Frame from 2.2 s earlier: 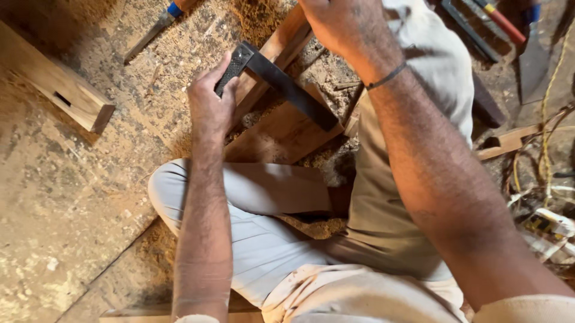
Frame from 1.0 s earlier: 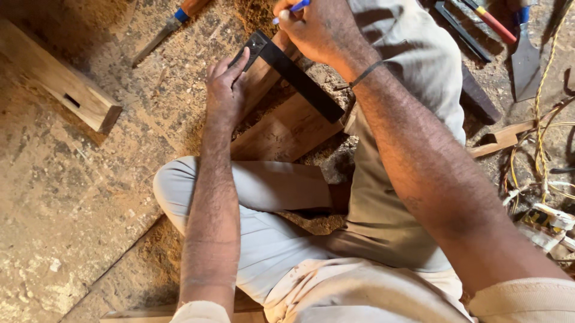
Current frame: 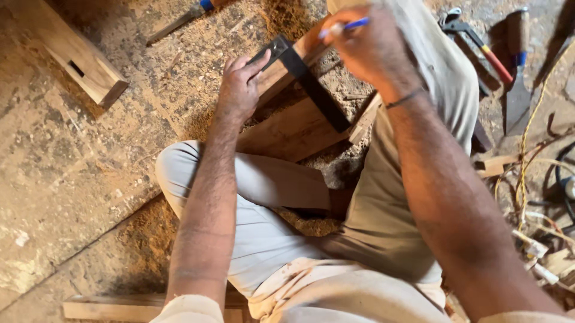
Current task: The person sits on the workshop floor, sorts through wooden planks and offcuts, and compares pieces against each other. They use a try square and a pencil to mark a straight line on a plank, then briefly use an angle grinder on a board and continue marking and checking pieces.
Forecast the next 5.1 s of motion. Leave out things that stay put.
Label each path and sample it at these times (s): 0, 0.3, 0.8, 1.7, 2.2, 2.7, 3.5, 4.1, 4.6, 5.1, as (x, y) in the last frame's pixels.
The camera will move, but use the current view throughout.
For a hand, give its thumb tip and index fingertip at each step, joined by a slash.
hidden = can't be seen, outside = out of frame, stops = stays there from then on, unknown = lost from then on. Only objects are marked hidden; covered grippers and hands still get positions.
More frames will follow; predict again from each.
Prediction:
black metal try square: (302, 74) (261, 104) (291, 81) (269, 97) (269, 97) (272, 96) (277, 91) (289, 83) stops
blue pen: (346, 26) hidden hidden (325, 28) (294, 48) (282, 67) hidden hidden (310, 35) (303, 42)
left hand: (260, 74)/(271, 54) (235, 124)/(235, 87) (255, 100)/(255, 80) (244, 114)/(234, 94) (242, 111)/(235, 94) (242, 109)/(237, 91) (249, 113)/(244, 85) (255, 110)/(250, 77) (257, 105)/(251, 77) (251, 103)/(252, 75)
right hand: (333, 29)/(328, 33) outside unknown

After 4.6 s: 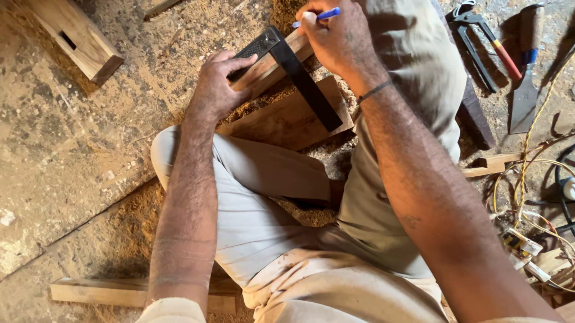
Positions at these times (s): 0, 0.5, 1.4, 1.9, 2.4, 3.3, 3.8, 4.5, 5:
black metal try square: (294, 66) (296, 66) (299, 66) outside hidden hidden (435, 149) stops
blue pen: (318, 17) (311, 24) (316, 51) (503, 53) hidden hidden (442, 156) stops
long wooden plank: (301, 43) (301, 43) (301, 43) (318, 29) (255, 63) (243, 152) (316, 99) (280, 103) (288, 112)
small wooden marking gauge: (365, 121) (365, 121) (365, 121) (365, 121) (365, 121) (365, 121) (365, 121) (365, 121) (395, 103)
left hand: (257, 90)/(253, 60) (252, 88)/(254, 58) (263, 66)/(253, 51) (272, 77)/(249, 49) (217, 18)/(211, 29) (304, 210)/(277, 214) (312, 220)/(272, 168) (269, 174)/(310, 181) (289, 159)/(321, 176)
right hand: (309, 12)/(302, 20) (295, 23)/(291, 26) (303, 40)/(316, 49) (469, 55)/(453, 61) outside outside (394, 170)/(396, 165) (426, 152)/(435, 156) (381, 78)/(393, 72)

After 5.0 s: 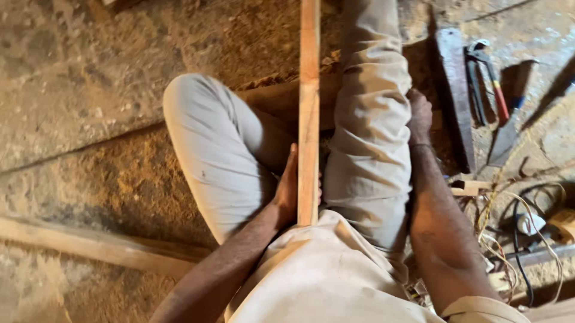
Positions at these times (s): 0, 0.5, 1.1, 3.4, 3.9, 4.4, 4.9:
long wooden plank: (309, 99) (305, 106) (315, 109) (332, 103) (330, 84) (322, 110) (322, 113)
small wooden marking gauge: (418, 100) (448, 100) (361, 107) (337, 19) (295, 12) (296, 72) (293, 48)
left hand: (290, 147)/(317, 171) (287, 150)/(315, 177) (299, 151)/(327, 159) (304, 111)/(303, 86) (316, 121)/(312, 93) (323, 171)/(306, 134) (320, 173)/(308, 142)
right hand: (390, 94)/(400, 92) (443, 109)/(435, 108) (369, 146)/(371, 111) outside (315, 7)/(301, 0) (314, 81)/(303, 62) (312, 59)/(308, 40)

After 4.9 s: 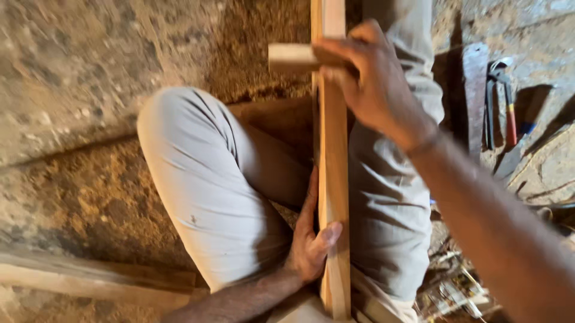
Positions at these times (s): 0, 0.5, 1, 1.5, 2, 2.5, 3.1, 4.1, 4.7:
long wooden plank: (332, 135) (325, 112) (329, 139) (333, 134) (319, 116) (335, 124) (347, 133) (322, 142) (314, 145)
small wooden marking gauge: (305, 57) (298, 138) (311, 55) (295, 114) (337, 53) (372, 51) (389, 58) (264, 31) (351, 121)
left hand: (337, 224)/(316, 170) (331, 219)/(313, 172) (321, 214)/(301, 169) (289, 134)/(287, 115) (316, 42)/(305, 53) (354, 34)/(337, 47) (367, 40)/(367, 36) (260, 52)/(275, 53) (340, 161)/(344, 112)
right hand: (326, 72)/(322, 48) (327, 150)/(312, 127) (333, 78)/(337, 47) (340, 194)/(351, 154) (337, 179)/(332, 136) (353, 177)/(325, 160) (372, 194)/(335, 152) (329, 212)/(347, 150) (335, 155)/(326, 134)

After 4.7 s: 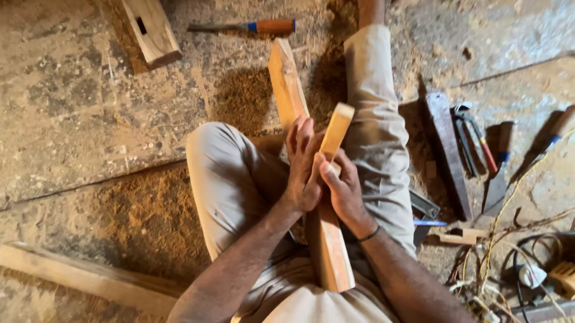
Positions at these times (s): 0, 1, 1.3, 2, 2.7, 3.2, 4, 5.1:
long wooden plank: (305, 153) (322, 144) (328, 148) (329, 153) (325, 138) (322, 138) (320, 145) (298, 135)
small wooden marking gauge: (333, 139) (310, 215) (307, 229) (300, 228) (302, 218) (297, 49) (294, 44) (377, 106)
left hand: (323, 161)/(326, 131) (307, 190)/(340, 192) (311, 195)/(341, 196) (316, 201)/(343, 204) (320, 204)/(345, 208) (316, 204)/(339, 207) (315, 209)/(340, 214) (311, 206)/(317, 217)
right hand: (323, 163)/(317, 151) (333, 220)/(320, 199) (321, 240)/(311, 212) (321, 239)/(310, 218) (318, 223)/(310, 197) (307, 59)/(298, 42) (300, 52)/(294, 35) (388, 120)/(370, 108)

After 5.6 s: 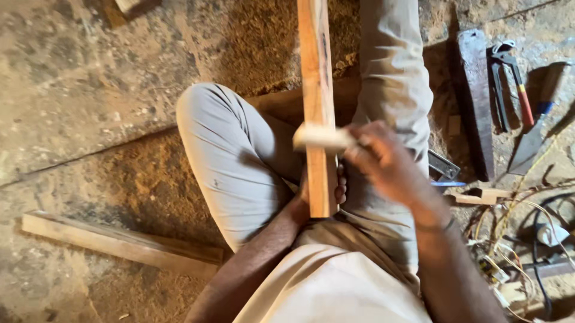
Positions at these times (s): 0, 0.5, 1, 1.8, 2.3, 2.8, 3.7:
long wooden plank: (317, 90) (342, 109) (336, 110) (331, 89) (238, 60) hidden hidden
small wooden marking gauge: (328, 139) (310, 167) (297, 41) outside (391, 50) (373, 46) (487, 151)
left hand: (320, 161)/(338, 162) (328, 177)/(349, 179) (325, 171)/(351, 179) (323, 150)/(348, 159) (280, 165)/(295, 165) (162, 205)/(157, 217) (235, 121)/(227, 128)
right hand: (349, 153)/(345, 137) (330, 179)/(324, 153) (319, 37)/(321, 28) outside (404, 43)/(391, 34) (387, 60)/(377, 51) (464, 148)/(475, 147)

